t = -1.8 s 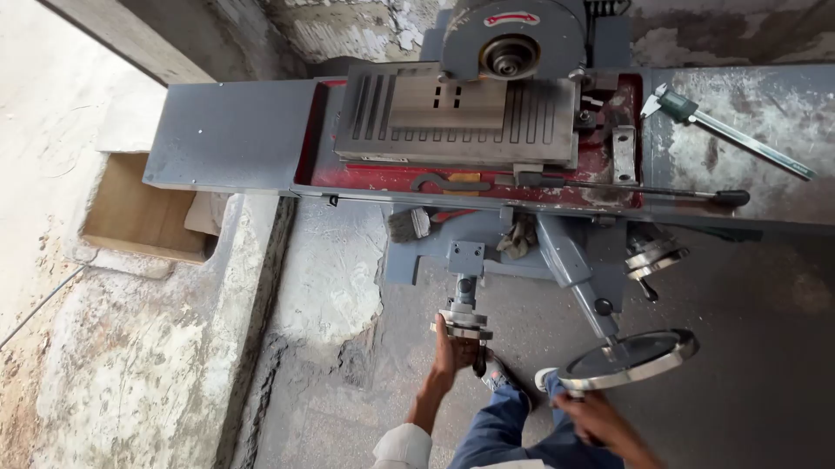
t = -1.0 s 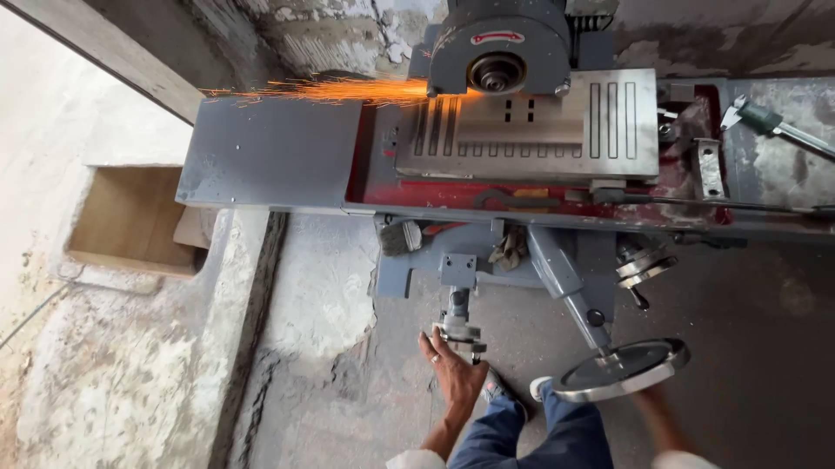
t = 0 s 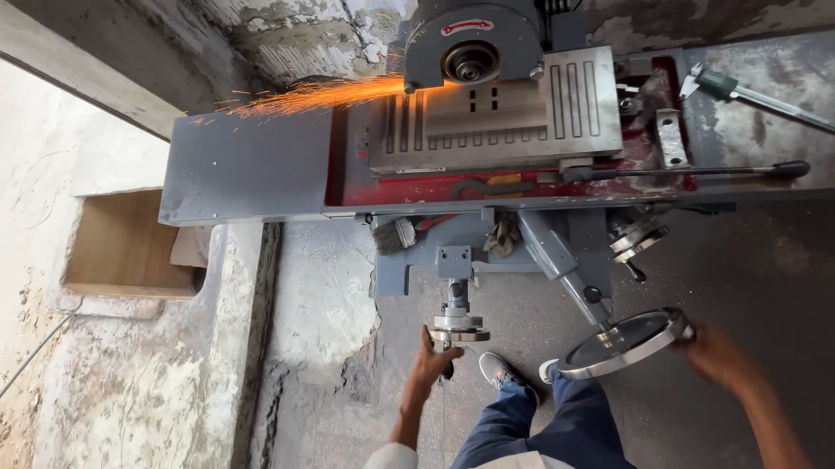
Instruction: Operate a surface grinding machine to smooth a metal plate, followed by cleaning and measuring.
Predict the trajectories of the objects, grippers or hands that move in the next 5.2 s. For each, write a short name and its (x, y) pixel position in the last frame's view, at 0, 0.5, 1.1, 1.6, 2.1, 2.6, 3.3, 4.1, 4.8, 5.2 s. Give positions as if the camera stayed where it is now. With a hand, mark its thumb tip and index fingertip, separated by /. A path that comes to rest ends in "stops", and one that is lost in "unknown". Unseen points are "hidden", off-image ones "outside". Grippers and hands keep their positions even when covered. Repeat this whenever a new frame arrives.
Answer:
small chrome handwheel with black handle: (458, 334) (487, 328) (486, 331) (460, 331) (451, 333) (450, 335) (481, 331) (457, 329) (446, 326) (454, 331)
large chrome-rimmed handwheel: (622, 344) (652, 338) (651, 343) (625, 342) (613, 345) (612, 346) (643, 345) (618, 341) (606, 337) (616, 345)
left hand: (465, 355)/(425, 327) (478, 341)/(447, 320) (474, 345)/(445, 333) (487, 353)/(431, 337) (476, 331)/(471, 331) (485, 328)/(477, 335) (478, 323)/(513, 339) (446, 327)/(486, 343) (398, 323)/(446, 342) (446, 331)/(420, 320)
right hand: (670, 344)/(671, 344) (673, 350)/(671, 352) (691, 336)/(692, 330) (659, 345)/(659, 353) (668, 347)/(668, 357) (658, 336)/(658, 343) (575, 387)/(579, 398) (661, 345)/(661, 346) (632, 364)/(623, 366) (629, 360)/(631, 364)

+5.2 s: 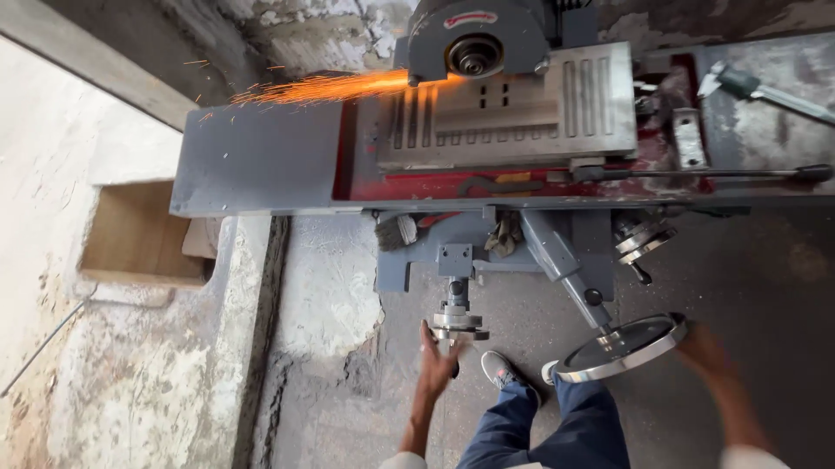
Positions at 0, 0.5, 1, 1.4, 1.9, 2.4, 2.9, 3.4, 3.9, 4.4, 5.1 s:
small chrome handwheel with black handle: (458, 332) (486, 331) (490, 329) (481, 330) (463, 333) (466, 340) (493, 346) (512, 343) (498, 334) (466, 336) (466, 348)
large chrome-rimmed handwheel: (621, 347) (648, 338) (658, 337) (648, 338) (624, 345) (630, 360) (662, 367) (679, 356) (663, 354) (635, 355) (634, 368)
left hand: (450, 332)/(423, 321) (487, 351)/(447, 329) (481, 341)/(462, 330) (489, 354)/(442, 333) (468, 356)/(424, 333) (504, 357)/(448, 346) (534, 336)/(480, 342) (508, 334)/(534, 339) (485, 333)/(521, 344) (464, 334)/(495, 345) (454, 380)/(431, 371)
right hand: (635, 362)/(636, 365) (694, 341)/(700, 345) (687, 349)/(701, 361) (610, 390)/(604, 391) (605, 389)/(594, 396) (557, 399)/(561, 405) (616, 388)/(622, 392) (605, 395)/(609, 408) (621, 373)/(633, 372) (581, 384)/(583, 382) (575, 393)/(579, 378)

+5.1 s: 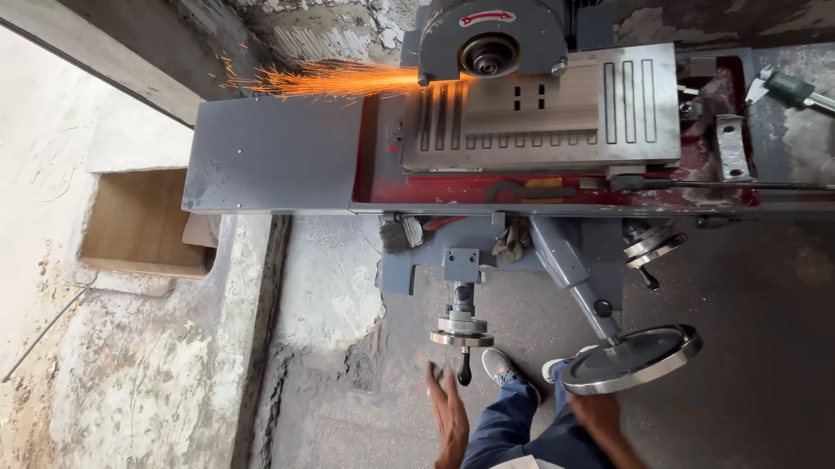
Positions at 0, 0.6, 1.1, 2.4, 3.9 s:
small chrome handwheel with black handle: (462, 339) (489, 330) (496, 325) (459, 329) (480, 328)
large chrome-rimmed handwheel: (631, 358) (650, 343) (666, 339) (616, 347) (649, 343)
left hand: (449, 371)/(427, 361) (499, 348)/(449, 328) (488, 341)/(466, 321) (439, 332)/(437, 324) (504, 346)/(454, 329)
right hand: (571, 382)/(576, 368) (668, 338)/(672, 332) (617, 397)/(609, 391) (649, 376)/(644, 381) (688, 346)/(688, 349)

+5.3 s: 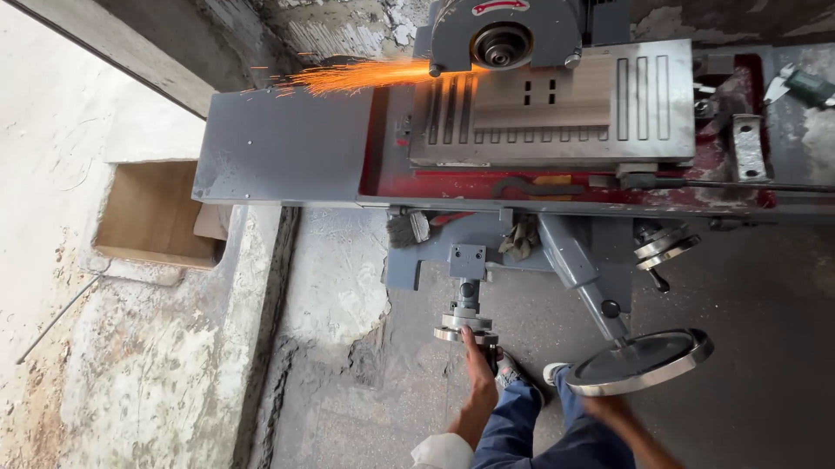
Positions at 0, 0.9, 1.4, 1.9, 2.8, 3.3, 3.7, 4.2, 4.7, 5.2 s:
small chrome handwheel with black handle: (466, 335) (501, 335) (493, 343) (479, 337) (483, 330) (504, 336) (520, 332) (502, 332) (463, 333) (461, 334)
large chrome-rimmed handwheel: (638, 361) (673, 362) (655, 367) (648, 366) (652, 354) (667, 357) (702, 356) (681, 354) (626, 357) (630, 362)
left hand: (463, 330)/(491, 338) (471, 328)/(523, 345) (511, 353)/(454, 333) (490, 349)/(443, 326) (482, 347)/(443, 320) (496, 350)/(462, 325) (502, 336)/(498, 332) (510, 347)/(464, 328) (467, 346)/(429, 330) (461, 357)/(444, 334)
right hand: (583, 387)/(586, 379) (591, 398)/(593, 406) (657, 364)/(666, 353) (639, 368)/(638, 363) (671, 347)/(677, 343) (709, 346)/(709, 351) (628, 399)/(633, 410) (613, 403)/(611, 401) (584, 409)/(571, 414) (554, 393)/(562, 405)

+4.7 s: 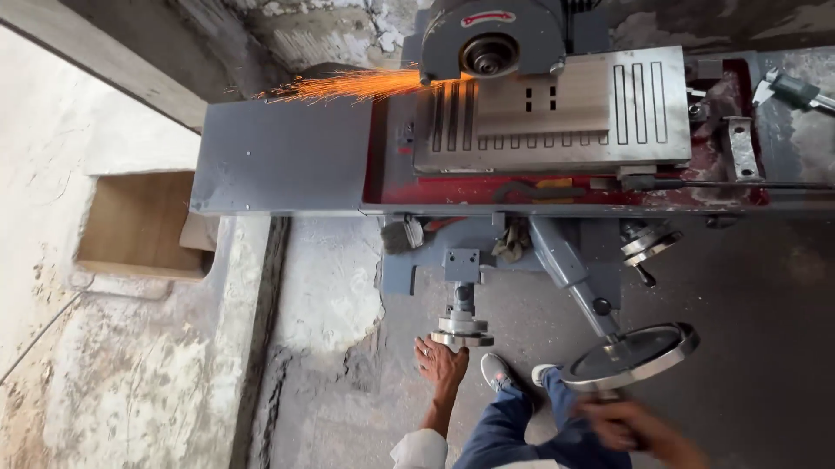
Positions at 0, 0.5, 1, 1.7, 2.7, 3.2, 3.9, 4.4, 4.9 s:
small chrome handwheel with black handle: (463, 339) (463, 339) (501, 337) (511, 332) (465, 339) (481, 333) (521, 340) (532, 337) (501, 350)
large chrome-rimmed handwheel: (629, 356) (631, 360) (671, 356) (700, 345) (636, 361) (654, 355) (675, 353) (705, 356) (671, 373)
left hand: (468, 352)/(429, 337) (464, 363)/(446, 341) (553, 340)/(492, 336) (492, 350)/(495, 343) (490, 330)/(492, 342) (454, 361)/(451, 353) (522, 356)/(483, 327) (522, 364)/(515, 355) (477, 362)/(457, 343)
right hand: (592, 409)/(578, 415) (557, 395)/(565, 405) (593, 390)/(607, 406) (687, 385)/(687, 371) (635, 401)/(618, 401) (581, 386)/(593, 387) (706, 352)/(709, 349) (652, 402)/(657, 407) (639, 412)/(639, 404)

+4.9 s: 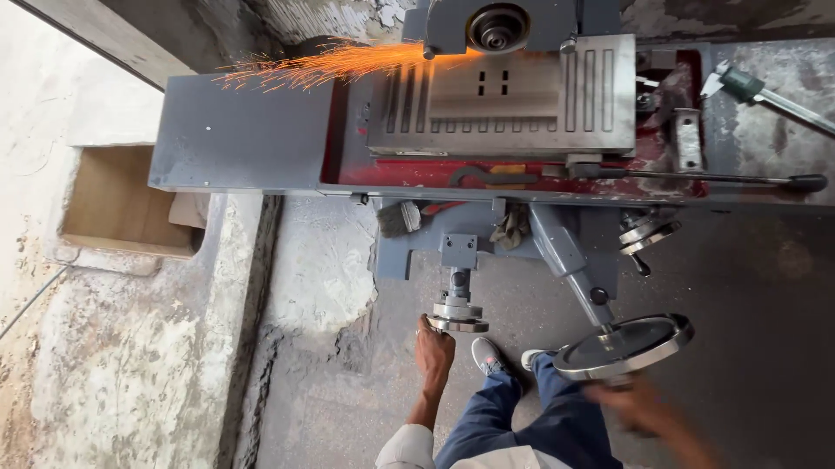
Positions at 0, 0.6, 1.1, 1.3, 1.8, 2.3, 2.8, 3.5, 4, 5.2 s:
small chrome handwheel with black handle: (457, 323) (432, 326) (436, 322) (455, 318) (509, 317) (497, 323) (441, 324) (337, 317) stops
large chrome-rimmed handwheel: (624, 347) (592, 351) (607, 350) (619, 339) (667, 339) (661, 347) (617, 340) (565, 329) (517, 342) (503, 369)
left hand: (441, 335)/(424, 318) (426, 329)/(425, 325) (470, 332)/(459, 320) (497, 328)/(478, 326) (515, 316)/(511, 320) (459, 317)/(467, 332) (429, 318)/(439, 332) (436, 341)/(436, 335) (473, 339)/(482, 343) (364, 258)/(360, 237)
right hand: (593, 384)/(596, 377) (647, 360)/(654, 368) (612, 360)/(614, 353) (609, 373)/(611, 378) (619, 375)/(629, 386) (697, 351)/(702, 347) (668, 359)/(672, 352) (665, 408)/(612, 400) (558, 346)/(551, 343) (619, 328)/(617, 313)

